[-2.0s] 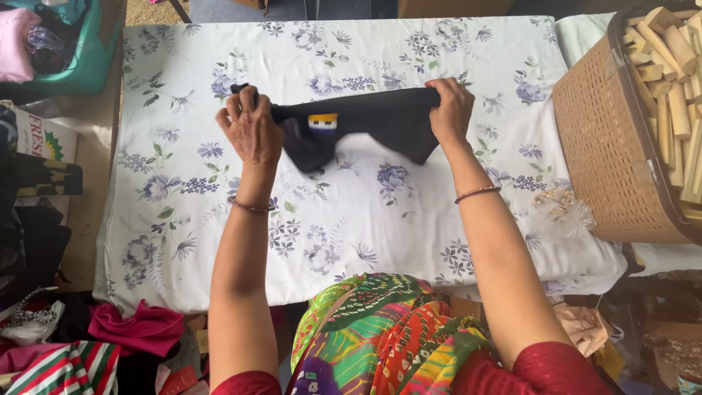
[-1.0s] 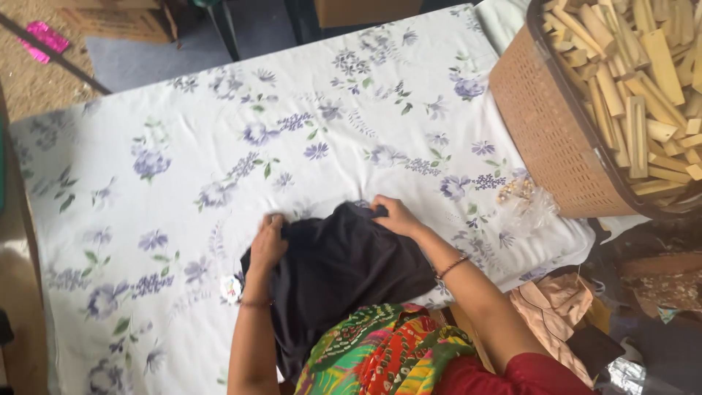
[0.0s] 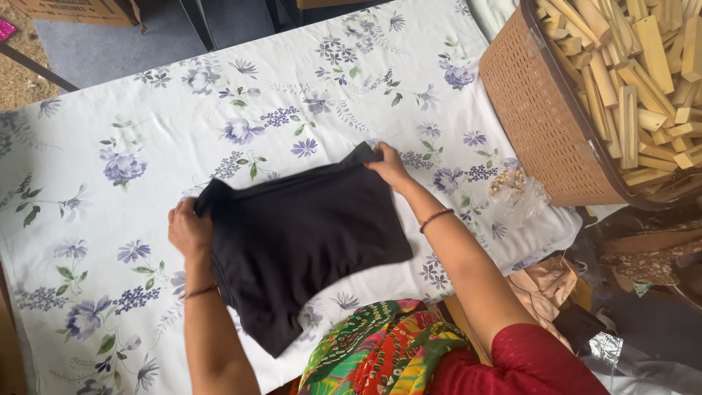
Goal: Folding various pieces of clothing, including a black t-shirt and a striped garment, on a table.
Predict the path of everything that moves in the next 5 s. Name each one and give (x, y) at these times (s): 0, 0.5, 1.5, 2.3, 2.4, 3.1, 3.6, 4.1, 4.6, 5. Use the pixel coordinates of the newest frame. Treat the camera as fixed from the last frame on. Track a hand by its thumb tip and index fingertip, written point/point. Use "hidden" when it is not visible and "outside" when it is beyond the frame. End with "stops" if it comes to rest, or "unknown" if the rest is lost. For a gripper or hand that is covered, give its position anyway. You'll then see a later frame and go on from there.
black t-shirt with colorful logo: (302, 236) (296, 227) (318, 246) (296, 256) (303, 250) (325, 233) (312, 243) (308, 235) (305, 246) (309, 226)
left hand: (208, 205)/(198, 201) (272, 231)/(243, 213) (303, 337)/(303, 325) (270, 250)/(242, 228) (264, 246)/(238, 225) (221, 200)/(211, 201) (277, 215)/(247, 195) (246, 278)/(207, 277) (259, 338)/(226, 342) (237, 296)/(246, 292)
right hand: (363, 165)/(371, 154) (341, 221)/(344, 190) (419, 255)/(417, 239) (334, 288)/(324, 257) (365, 254)/(373, 231) (369, 151)/(376, 141) (350, 169)/(369, 147) (371, 212)/(388, 186) (397, 273)/(397, 244) (407, 224)/(403, 221)

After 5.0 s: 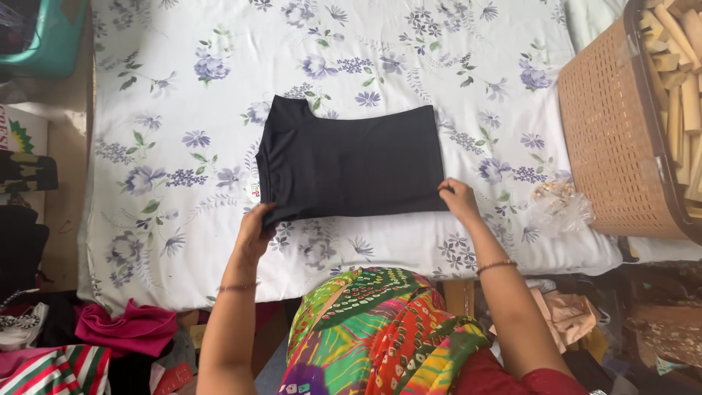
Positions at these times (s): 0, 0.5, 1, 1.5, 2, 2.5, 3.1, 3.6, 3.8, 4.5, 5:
black t-shirt with colorful logo: (351, 165) (350, 164) (356, 186) (355, 187) (357, 201) (354, 203) (299, 209) (298, 205) (305, 202) (334, 241) (202, 144)
left hand: (269, 206)/(277, 207) (317, 226)/(301, 194) (294, 241)/(293, 235) (302, 156)/(282, 133) (282, 201)/(285, 184) (324, 206)/(303, 177) (260, 192)/(275, 187) (302, 207)/(287, 183) (297, 204)/(307, 190) (285, 229)/(319, 225) (197, 151)/(195, 145)
right hand: (442, 190)/(439, 187) (399, 220)/(406, 191) (450, 212)/(444, 203) (417, 148)/(423, 131) (436, 196)/(434, 189) (415, 180)/(440, 162) (307, 190)/(324, 163) (324, 199)/(325, 195) (302, 195)/(298, 190) (345, 203)/(337, 199) (232, 135)/(228, 133)

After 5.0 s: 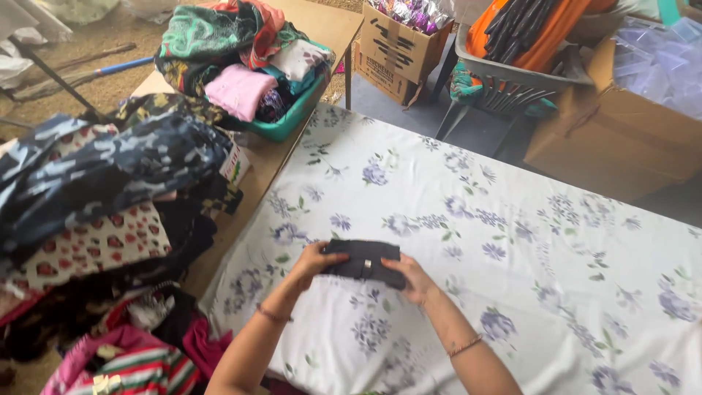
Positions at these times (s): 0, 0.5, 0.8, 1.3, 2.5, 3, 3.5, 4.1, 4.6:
black t-shirt with colorful logo: (362, 261) (344, 169) (342, 183) stops
red, green and white striped shirt: (137, 372) (137, 372) (137, 372) (137, 372) (451, 325) (483, 295) (409, 315) (382, 329) (364, 306)
left hand: (347, 258)/(344, 249) (321, 183)/(313, 172) (280, 239)/(264, 219) (219, 324)/(217, 316) (473, 336)/(458, 308) (449, 253)/(457, 245) (389, 324)/(398, 286) (363, 302)/(348, 272) (357, 304)/(347, 278)
right hand: (383, 261)/(377, 254) (362, 204)/(369, 198) (327, 335)/(321, 305) (384, 369)/(376, 350) (459, 373)/(461, 360) outside (444, 378)/(458, 355) outside outside

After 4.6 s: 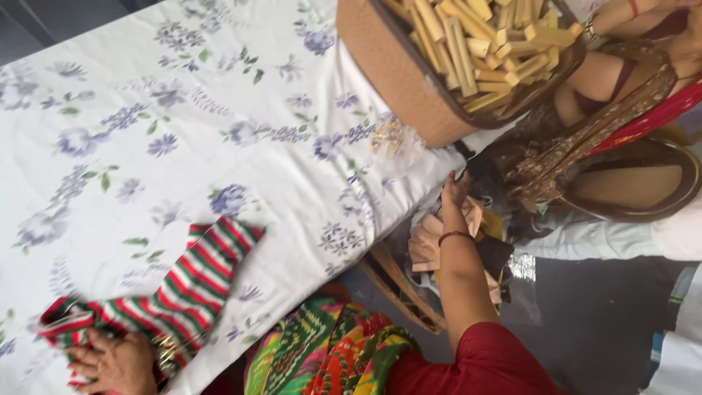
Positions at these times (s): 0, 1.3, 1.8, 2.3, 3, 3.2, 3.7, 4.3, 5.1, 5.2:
red, green and white striped shirt: (170, 302) (155, 279) (260, 294) (243, 275) (209, 256) (216, 269) (209, 263) (223, 256) (203, 265) (197, 265)
left hand: (130, 332)/(90, 330) (27, 285)/(3, 274) (161, 356)/(175, 359) (129, 306)/(128, 304) (187, 347)/(173, 319) (185, 394)/(189, 361) (157, 349)/(135, 351) (91, 272)/(68, 290) (139, 261)/(97, 254) (139, 261)/(99, 255)
right hand: (451, 169)/(470, 167) (238, 179)/(228, 182) (340, 236)/(349, 233) (282, 190)/(282, 185) (304, 257)/(293, 248) (327, 266)/(315, 262) (292, 233)/(293, 210) (266, 158)/(279, 140) (220, 227)/(213, 192) (255, 181)/(264, 152)

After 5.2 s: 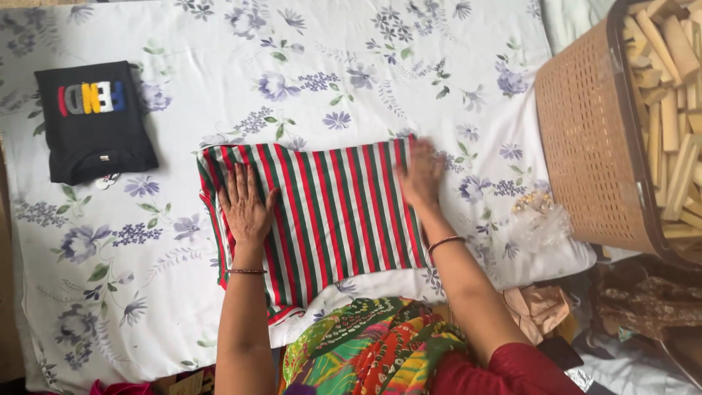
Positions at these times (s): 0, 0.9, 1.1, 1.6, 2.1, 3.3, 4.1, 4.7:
red, green and white striped shirt: (316, 214) (326, 211) (328, 213) (334, 215) (333, 209) (328, 221) (325, 223) (325, 211)
left hand: (277, 188)/(248, 166) (272, 277)/(227, 266) (258, 286)/(232, 265) (292, 260)/(274, 249) (271, 263)/(238, 255) (216, 159)/(208, 163) (276, 260)/(252, 231) (246, 282)/(252, 286)
right hand: (395, 164)/(416, 141) (427, 216)/(441, 209) (436, 222)/(451, 207) (425, 213)/(451, 189) (438, 243)/(436, 245) (391, 168)/(402, 144) (415, 230)/(433, 198) (440, 236)/(434, 229)

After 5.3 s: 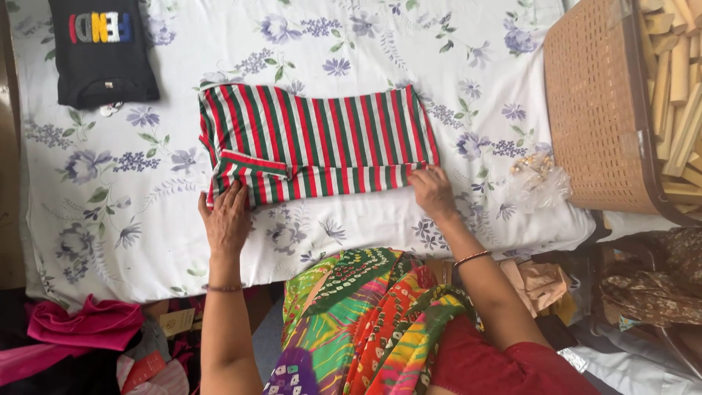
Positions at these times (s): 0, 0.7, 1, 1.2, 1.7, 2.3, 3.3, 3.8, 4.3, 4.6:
red, green and white striped shirt: (318, 143) (322, 177) (323, 171) (325, 168) (326, 193) (323, 191) (312, 178) (328, 180) (324, 183) (325, 186)
left hand: (247, 210)/(240, 186) (263, 182)/(255, 174) (240, 130)/(221, 106) (246, 118)/(228, 89) (241, 200)/(237, 186) (278, 178)/(270, 170) (270, 194)/(263, 179) (214, 181)/(207, 175) (225, 190)/(201, 175) (224, 206)/(208, 182)
right hand: (412, 177)/(409, 176) (390, 164)/(391, 154) (404, 119)/(413, 97) (404, 118)/(404, 108) (421, 174)/(420, 168) (315, 205)/(308, 183) (269, 130)/(273, 125) (283, 189)/(273, 183) (369, 186)/(367, 170) (417, 167)/(411, 161)

